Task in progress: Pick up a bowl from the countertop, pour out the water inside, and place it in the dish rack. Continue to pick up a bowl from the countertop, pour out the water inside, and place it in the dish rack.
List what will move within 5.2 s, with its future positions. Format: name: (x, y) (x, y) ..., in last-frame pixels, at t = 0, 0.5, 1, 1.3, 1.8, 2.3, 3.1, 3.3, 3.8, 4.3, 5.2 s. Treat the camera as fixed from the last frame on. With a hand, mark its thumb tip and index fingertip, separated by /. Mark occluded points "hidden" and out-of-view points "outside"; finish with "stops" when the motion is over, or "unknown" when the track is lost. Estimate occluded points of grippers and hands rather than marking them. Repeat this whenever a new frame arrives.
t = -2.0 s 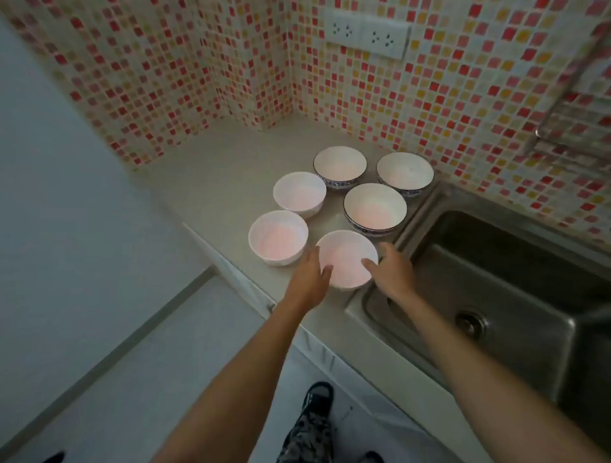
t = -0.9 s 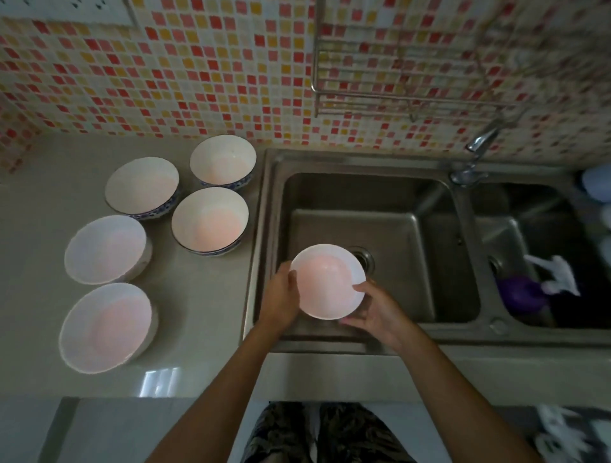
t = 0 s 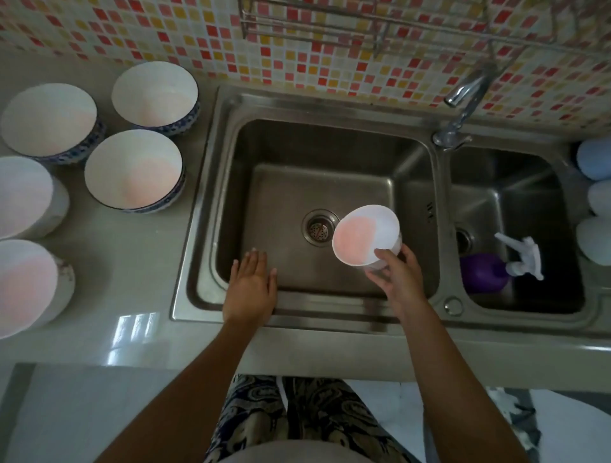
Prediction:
white bowl with cartoon bear print: (368, 237) (362, 234) (350, 238) (353, 240) (396, 171) (431, 114) outside outside outside outside hidden
white bowl with cartoon bear print: (29, 287) (29, 287) (29, 287) (29, 287) (29, 287) (29, 287) (29, 287) (29, 287) (29, 287) (29, 287) (15, 286)
left hand: (273, 270)/(261, 250) (280, 271)/(260, 246) (279, 272)/(259, 245) (279, 271)/(258, 243) (311, 163)/(304, 122) (359, 21)/outside (372, 12)/outside (369, 15)/outside (369, 15)/outside (369, 18)/outside outside
right hand: (373, 253)/(390, 240) (347, 256)/(374, 238) (356, 274)/(363, 232) (355, 278)/(367, 235) (435, 188)/(435, 180) (525, 111)/(481, 122) outside outside (434, 16)/outside outside (33, 272)/(71, 239)

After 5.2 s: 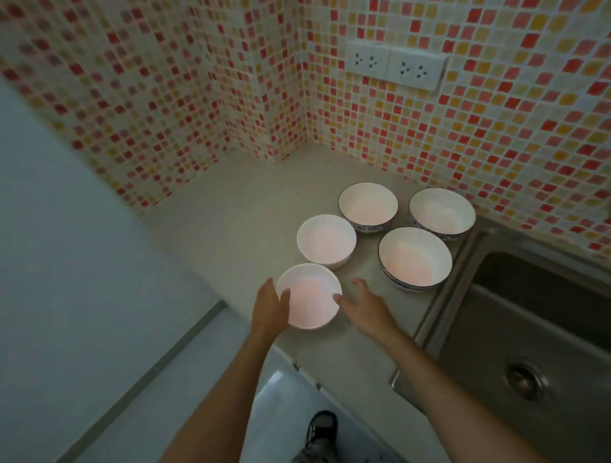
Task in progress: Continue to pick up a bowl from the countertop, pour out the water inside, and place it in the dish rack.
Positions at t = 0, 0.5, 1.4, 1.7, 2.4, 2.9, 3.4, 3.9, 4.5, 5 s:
white bowl with cartoon bear print: (309, 296) (339, 292) outside outside outside outside outside outside outside outside
left hand: (287, 290)/(270, 281) (308, 278)/(319, 280) (551, 392)/(540, 390) (540, 424)/(512, 391) (529, 422)/(503, 387) (529, 422)/(504, 384) (531, 419)/(511, 382) outside outside outside
right hand: (334, 295)/(351, 282) (371, 305)/(370, 304) outside outside outside outside outside outside outside outside

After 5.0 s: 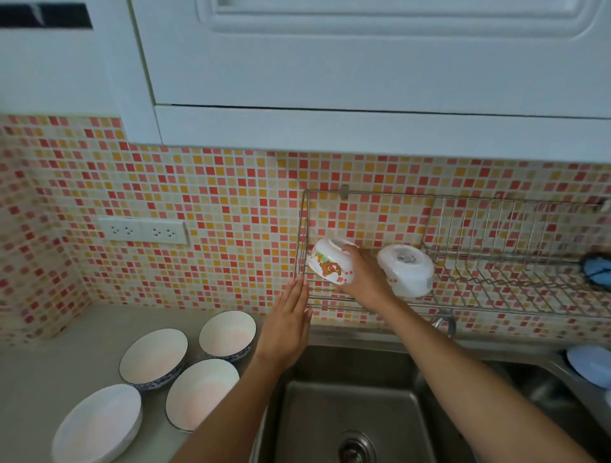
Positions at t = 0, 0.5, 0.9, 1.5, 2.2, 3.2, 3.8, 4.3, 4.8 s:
white bowl with cartoon bear print: (97, 425) (97, 425) (97, 425) (97, 425) (97, 425) (92, 434) (208, 387) (368, 431) outside
left hand: (313, 308)/(307, 277) (316, 310)/(308, 279) (319, 305)/(307, 278) (352, 279)/(337, 252) (210, 343)/(184, 318) (45, 433)/(50, 435) (166, 377)/(181, 372) (324, 419)/(330, 427) outside
right hand: (334, 289)/(342, 245) (337, 289)/(337, 252) (332, 280)/(333, 250) (384, 281)/(403, 254) (252, 358)/(259, 319) (123, 437)/(123, 435) (223, 391)/(231, 384) (389, 449)/(384, 441) outside

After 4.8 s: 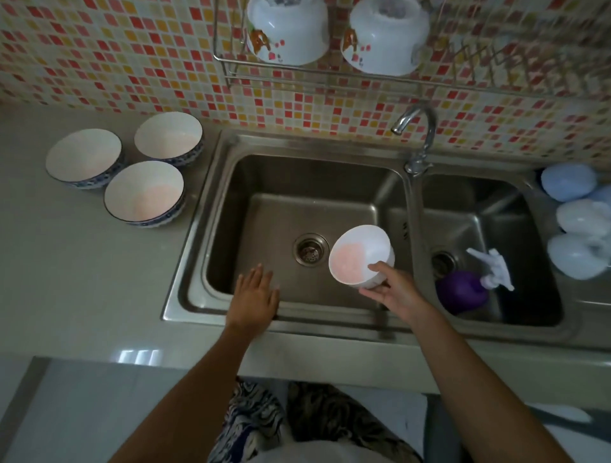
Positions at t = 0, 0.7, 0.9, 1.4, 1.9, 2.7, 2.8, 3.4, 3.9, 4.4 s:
white bowl with cartoon bear print: (362, 256) (348, 262) (342, 257) (339, 257) (340, 185) outside outside (284, 5) (289, 20) (289, 20)
left hand: (278, 285)/(270, 268) (275, 284)/(268, 268) (275, 283)/(266, 267) (274, 285)/(265, 267) (260, 182)/(251, 153) (237, 57)/(227, 16) (239, 62)/(226, 15) (246, 68)/(221, 9) (259, 60)/(231, 9) (294, 30)/outside
right hand: (366, 270)/(369, 265) (340, 277)/(363, 260) (329, 285)/(358, 253) (354, 287)/(351, 249) (371, 180)/(363, 187) outside outside (293, 45)/outside (297, 36)/outside (332, 49)/(382, 24)

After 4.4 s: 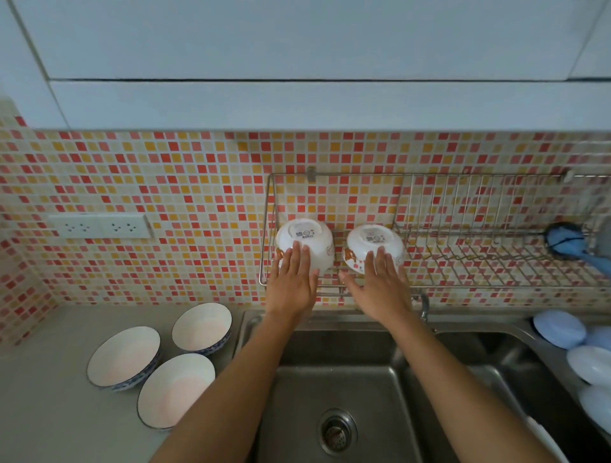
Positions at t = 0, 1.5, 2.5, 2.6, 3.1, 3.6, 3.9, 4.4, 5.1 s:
blue-patterned ceramic bowl: (175, 390) (179, 392) (329, 427) (348, 430) (377, 438) (363, 439) (361, 439) (358, 443) (373, 312)
left hand: (317, 269)/(304, 242) (143, 400)/(144, 399) (279, 432)/(274, 413) (288, 460)/(274, 429) outside/(275, 459) outside/(274, 460) outside/(275, 460) outside/(274, 460) (315, 269)/(302, 238)
right hand: (343, 273)/(371, 249) (204, 405)/(210, 383) (349, 459)/(344, 438) (364, 462)/(361, 443) outside/(399, 435) outside/(387, 426) outside/(387, 427) outside/(372, 454) (411, 341)/(387, 311)

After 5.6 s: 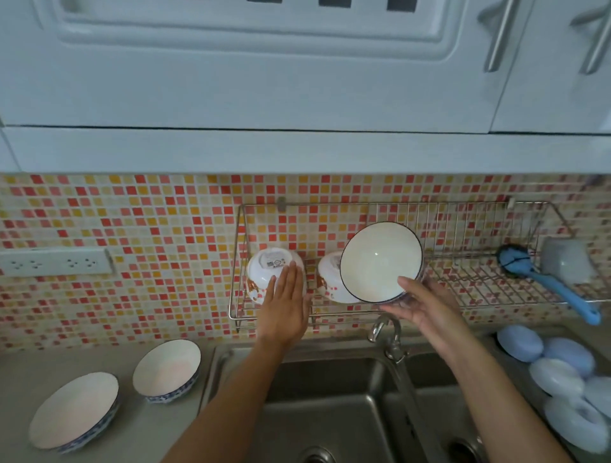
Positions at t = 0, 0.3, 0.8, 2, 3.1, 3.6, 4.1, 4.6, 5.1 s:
blue-patterned ceramic bowl: (382, 263) (389, 247) (347, 267) (344, 275) stops
blue-patterned ceramic bowl: (74, 411) (74, 411) (74, 411) (74, 411) (74, 411) (75, 409) (85, 446) outside outside
left hand: (308, 294)/(299, 267) (308, 292)/(297, 266) (307, 292)/(297, 265) (335, 296)/(332, 273) (131, 366)/(128, 344) (15, 429)/(6, 424) (24, 446)/(39, 446) (149, 455)/(164, 453) (289, 452)/(298, 451)
right hand: (398, 283)/(399, 269) (379, 271)/(404, 245) (353, 296)/(358, 248) (349, 293)/(363, 265) (210, 359)/(214, 352) (74, 414)/(106, 416) (104, 455)/(110, 449) outside outside

